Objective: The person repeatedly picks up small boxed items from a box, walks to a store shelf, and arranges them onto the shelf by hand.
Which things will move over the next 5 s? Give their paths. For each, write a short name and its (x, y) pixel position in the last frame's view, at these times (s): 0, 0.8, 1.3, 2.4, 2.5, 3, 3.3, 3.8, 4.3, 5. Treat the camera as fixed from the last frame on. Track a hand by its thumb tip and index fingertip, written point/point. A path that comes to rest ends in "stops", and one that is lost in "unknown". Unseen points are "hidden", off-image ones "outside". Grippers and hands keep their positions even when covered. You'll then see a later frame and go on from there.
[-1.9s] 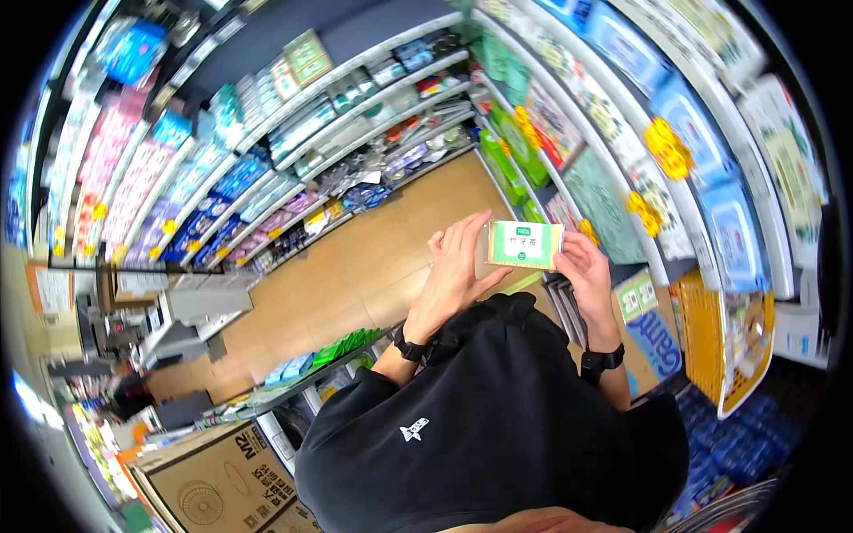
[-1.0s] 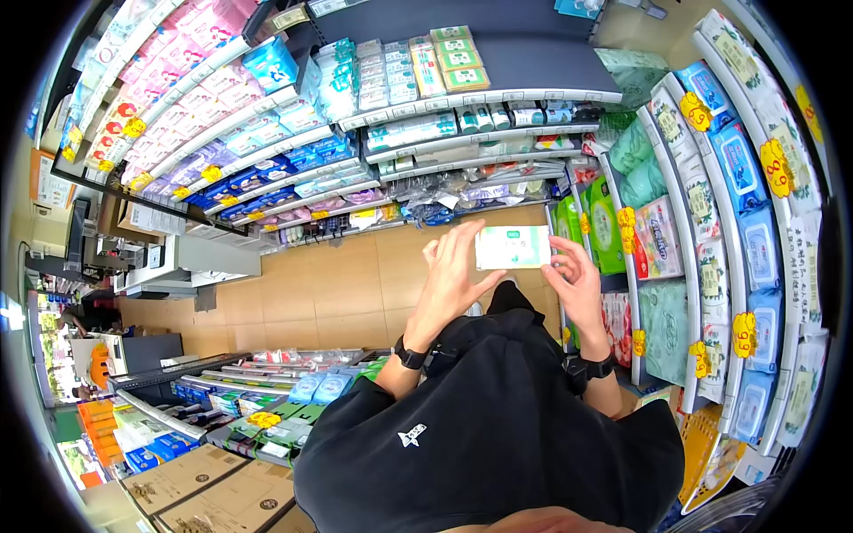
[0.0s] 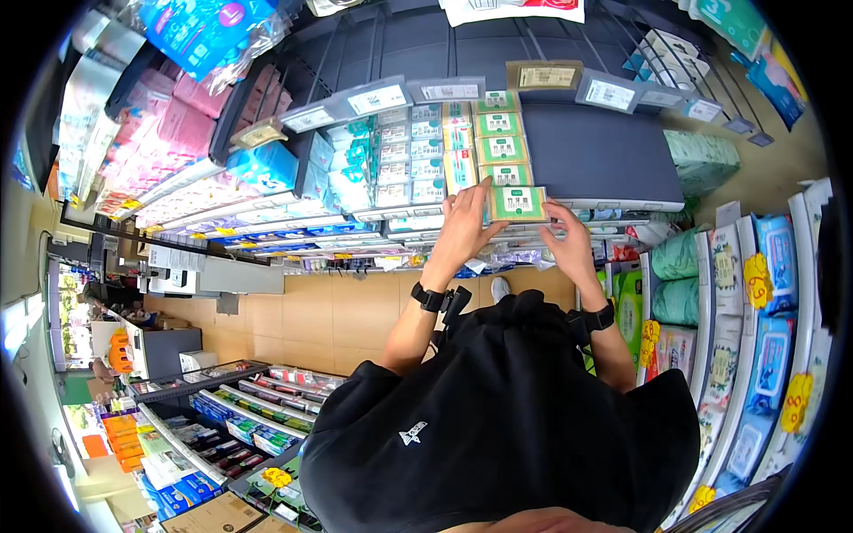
green and white toothpick pack: (517, 203) (506, 178) stops
left hand: (504, 225)/(490, 180) (496, 196)/(480, 155) (444, 210)/(426, 179) outside outside unknown
right hand: (542, 227)/(546, 204) (530, 197)/(532, 176) (539, 212)/(541, 189) outside unknown

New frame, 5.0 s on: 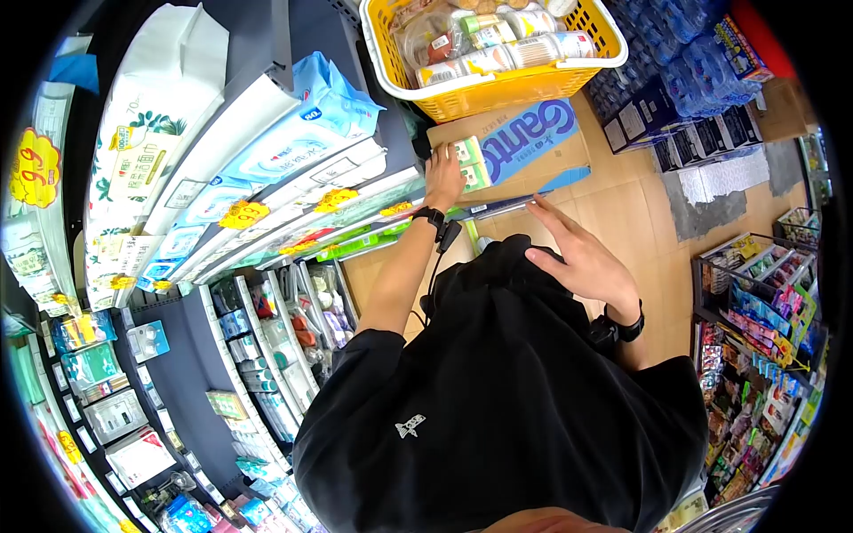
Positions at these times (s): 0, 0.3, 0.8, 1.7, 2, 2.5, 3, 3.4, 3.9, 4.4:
green and white toothpick pack: (464, 152) (465, 153) (474, 152) (459, 210) (409, 238) (339, 322) (310, 409) (291, 448) (284, 456) (263, 441)
left hand: (460, 173)/(452, 144) (455, 172)/(450, 142) (470, 174)/(458, 142) (453, 242)/(423, 191) (408, 276)/(358, 234) (349, 360)/(288, 347) (326, 435)/(282, 443) (306, 468)/(276, 481) (293, 478)/(279, 482) (272, 465)/(265, 467)

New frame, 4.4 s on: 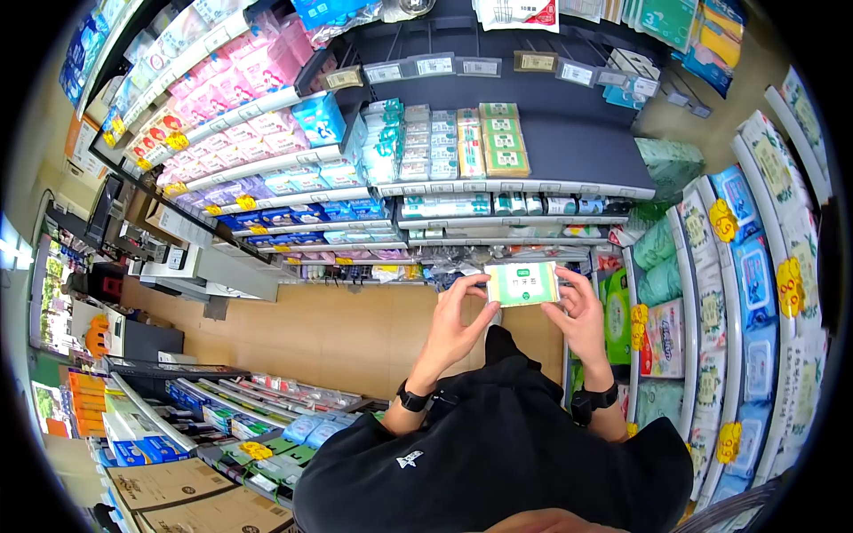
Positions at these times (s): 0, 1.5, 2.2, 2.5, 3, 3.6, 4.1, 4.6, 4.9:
green and white toothpick pack: (522, 284) (505, 151) (504, 144) stops
left hand: (495, 308)/(486, 280) (498, 136)/(491, 127) (500, 136)/(485, 118) (505, 146)/(492, 131) (518, 169)/(513, 152) (502, 265)/(497, 240) (530, 343)/(535, 316) (592, 403)/(605, 378) (626, 458)/(641, 439)
right hand: (544, 308)/(555, 273) (517, 133)/(522, 130) (521, 132)/(525, 127) (539, 148)/(538, 133) (560, 176)/(562, 151) (558, 288)/(567, 250) (568, 383)/(585, 347) (616, 436)/(639, 410) (642, 483)/(663, 464)

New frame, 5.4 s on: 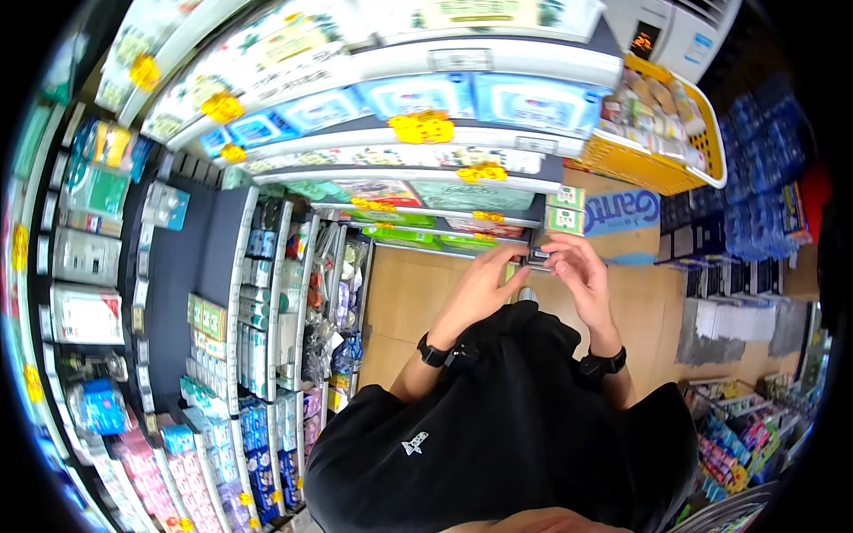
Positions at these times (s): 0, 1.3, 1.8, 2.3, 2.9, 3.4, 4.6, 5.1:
green and white toothpick pack: (565, 220) (569, 226) (591, 225) (570, 238) (457, 286) (340, 369) (239, 351) (208, 326)
left hand: (528, 273)/(525, 252) (560, 233)/(566, 211) (580, 242)/(585, 203) (563, 263)/(560, 212) (459, 324)/(405, 290) (352, 398)/(296, 388) (243, 368)/(222, 372) (211, 340)/(202, 343)
right hand: (557, 265)/(552, 237) (663, 237)/(664, 210) (642, 233)/(640, 209) (587, 236)/(587, 208) (479, 263)/(467, 240) (353, 342)/(337, 323) (245, 334)/(238, 325) (211, 312)/(208, 307)

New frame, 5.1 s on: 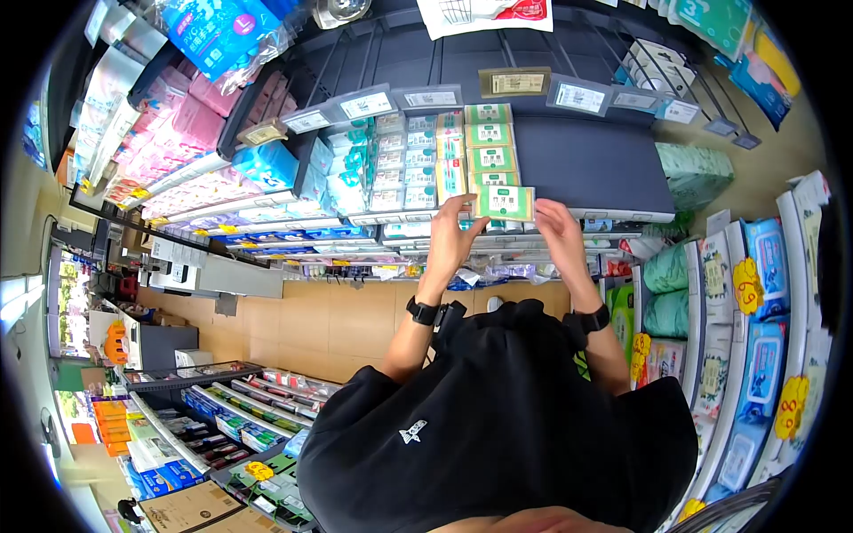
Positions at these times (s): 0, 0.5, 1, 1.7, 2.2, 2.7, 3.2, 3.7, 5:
green and white toothpick pack: (504, 203) (493, 159) stops
left hand: (487, 221)/(472, 196) (481, 174)/(470, 157) (477, 173)/(472, 156) (440, 232)/(445, 221) (432, 350)/(435, 337) (498, 457)/(508, 442) (561, 523)/(581, 514) outside (602, 526)/(619, 522)
right hand: (536, 219)/(537, 201) (520, 171)/(518, 162) (516, 173)/(515, 162) (531, 245)/(525, 222) (513, 396)/(522, 365) (534, 491)/(556, 470) outside/(591, 532) outside outside

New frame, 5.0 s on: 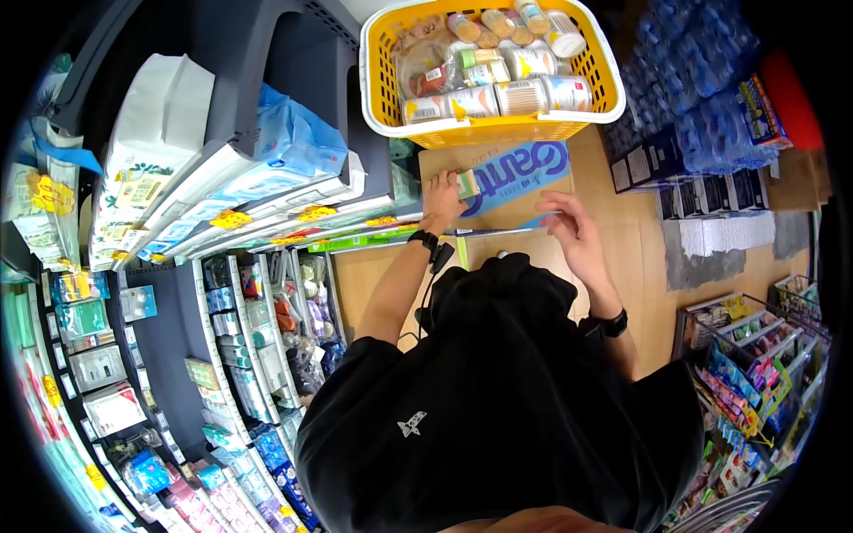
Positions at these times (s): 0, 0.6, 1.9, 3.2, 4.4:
green and white toothpick pack: (461, 185) (497, 214) (298, 359) (239, 402) (194, 382)
left hand: (460, 205)/(452, 178) (495, 242)/(486, 196) (315, 389)/(269, 373) (252, 414)/(235, 420) (202, 393)/(198, 399)
right hand: (553, 222)/(544, 196) (532, 212)/(533, 189) (313, 337)/(296, 315) (234, 387)/(227, 378) (190, 366)/(186, 365)

